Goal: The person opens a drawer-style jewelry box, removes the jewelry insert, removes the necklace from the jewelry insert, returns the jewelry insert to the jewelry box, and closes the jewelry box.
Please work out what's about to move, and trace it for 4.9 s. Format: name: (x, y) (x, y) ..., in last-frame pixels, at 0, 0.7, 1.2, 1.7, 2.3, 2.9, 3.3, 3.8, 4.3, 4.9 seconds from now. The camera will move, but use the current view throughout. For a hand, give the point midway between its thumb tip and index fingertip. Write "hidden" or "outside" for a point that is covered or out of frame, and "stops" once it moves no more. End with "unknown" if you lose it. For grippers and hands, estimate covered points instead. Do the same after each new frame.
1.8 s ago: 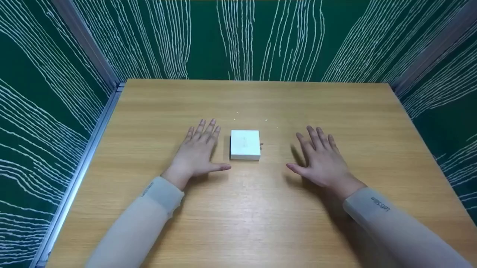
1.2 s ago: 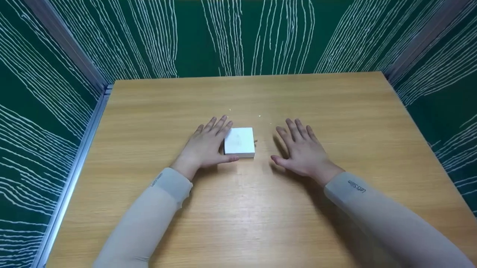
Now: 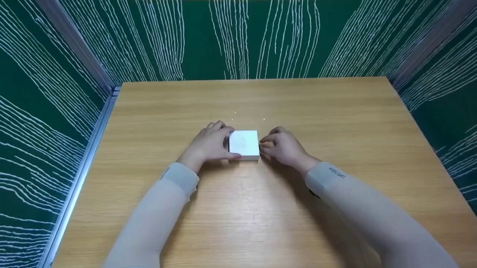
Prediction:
right hand: (270, 144) (270, 143) (271, 145) (273, 143) (275, 145) (276, 146) (277, 145) stops

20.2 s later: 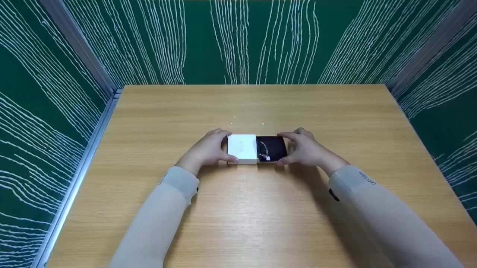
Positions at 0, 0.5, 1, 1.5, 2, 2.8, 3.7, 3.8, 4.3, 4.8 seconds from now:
black jewelry insert: (272, 148) (271, 148) (270, 149) (271, 149) (271, 149) (274, 141) (274, 138) (274, 139) (272, 142) (273, 142)
thin silver pendant necklace: (266, 154) (264, 154) (264, 155) (264, 155) (264, 154) (266, 146) (266, 142) (266, 143) (264, 146) (264, 148)
left hand: (245, 145) (245, 145) (245, 145) (245, 145) (245, 145) (245, 146) (255, 137) (258, 139) (266, 146) (267, 149)

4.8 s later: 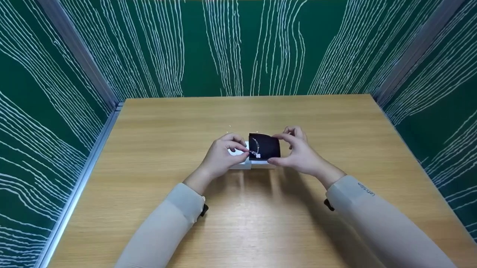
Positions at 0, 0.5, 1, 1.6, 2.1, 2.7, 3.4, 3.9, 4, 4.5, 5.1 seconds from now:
black jewelry insert: (265, 147) (268, 146) (270, 145) (271, 146) (274, 146) (278, 151) (282, 156) stops
thin silver pendant necklace: (256, 153) (255, 150) (251, 149) (245, 147) (243, 142) (242, 142) (241, 146) (242, 146) (241, 146) (237, 149) (231, 159)
left hand: (259, 153) (255, 152) (249, 149) (243, 145) (236, 141) (231, 141) (229, 143) (229, 142) (228, 142) (226, 142) (230, 147)
right hand: (279, 147) (283, 147) (285, 146) (286, 147) (289, 147) (293, 153) (296, 158) stops

